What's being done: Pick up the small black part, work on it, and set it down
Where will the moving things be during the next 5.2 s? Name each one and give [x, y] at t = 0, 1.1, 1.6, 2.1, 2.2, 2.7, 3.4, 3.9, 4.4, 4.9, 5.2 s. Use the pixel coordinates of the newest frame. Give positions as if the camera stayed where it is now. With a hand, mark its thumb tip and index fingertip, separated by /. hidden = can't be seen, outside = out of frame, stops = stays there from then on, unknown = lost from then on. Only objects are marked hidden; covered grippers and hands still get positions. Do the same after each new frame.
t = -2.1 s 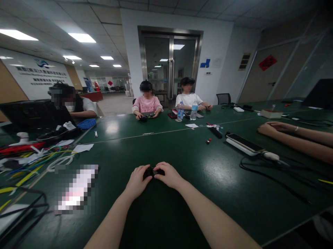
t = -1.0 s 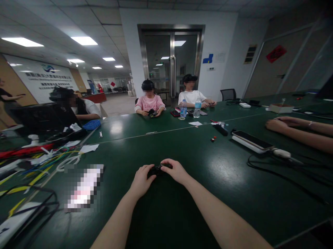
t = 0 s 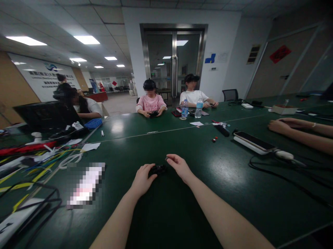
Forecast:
small black part with metallic face: [166, 159] [166, 159] [164, 161] [159, 170] stops
right hand: [168, 160]/[167, 156] [168, 161]/[167, 156] [167, 163]/[165, 157] [161, 173]/[158, 169] [161, 174]/[158, 170] [161, 176]/[158, 171] [163, 176]/[159, 165] [163, 174]/[159, 165] stops

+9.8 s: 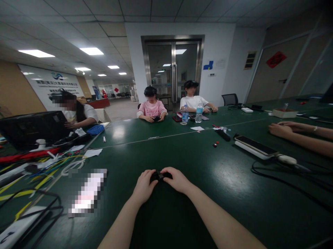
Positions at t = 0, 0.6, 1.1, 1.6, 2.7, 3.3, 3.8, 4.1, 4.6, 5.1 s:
small black part with metallic face: [161, 176] [161, 176] [161, 175] [161, 176] [162, 173] [164, 170] [165, 167] [166, 166] [167, 165] [168, 164]
right hand: [165, 179]/[161, 174] [165, 179]/[161, 174] [165, 179]/[161, 174] [164, 180]/[161, 174] [164, 178]/[162, 175] [166, 172]/[164, 168] [168, 170]/[166, 165] [169, 169]/[166, 163] [170, 167]/[167, 161] [171, 166]/[168, 161]

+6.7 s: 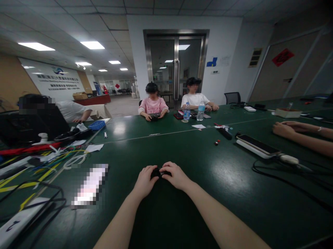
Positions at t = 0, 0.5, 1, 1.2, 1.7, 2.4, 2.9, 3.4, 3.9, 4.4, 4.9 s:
right hand: [164, 176]/[160, 172] [168, 170]/[165, 161] [172, 164]/[169, 161] [173, 164]/[169, 161] [173, 164]/[169, 161] [173, 164]/[169, 161] [173, 164]/[169, 161] [173, 164]/[169, 161] [173, 164]/[169, 161] [171, 165]/[168, 162] [164, 176]/[162, 169]

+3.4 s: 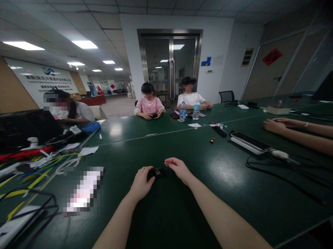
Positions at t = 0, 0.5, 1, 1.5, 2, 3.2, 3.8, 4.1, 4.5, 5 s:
small black part with metallic face: [158, 172] [158, 172] [158, 172] [158, 172] hidden [163, 166] [166, 159] [167, 157] [168, 158] [162, 164]
right hand: [169, 164]/[165, 161] [169, 164]/[165, 161] [167, 165]/[164, 162] [160, 177]/[158, 169] [159, 177]/[157, 173] [164, 167]/[162, 162] [168, 162]/[166, 158] [169, 160]/[168, 155] [170, 159]/[168, 155] [164, 167]/[162, 162]

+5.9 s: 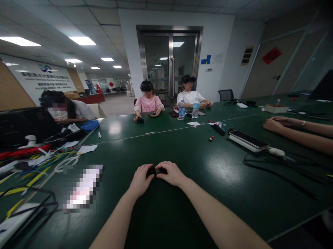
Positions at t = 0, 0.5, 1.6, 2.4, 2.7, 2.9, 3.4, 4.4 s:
right hand: [158, 176]/[156, 169] [165, 163]/[161, 162] stops

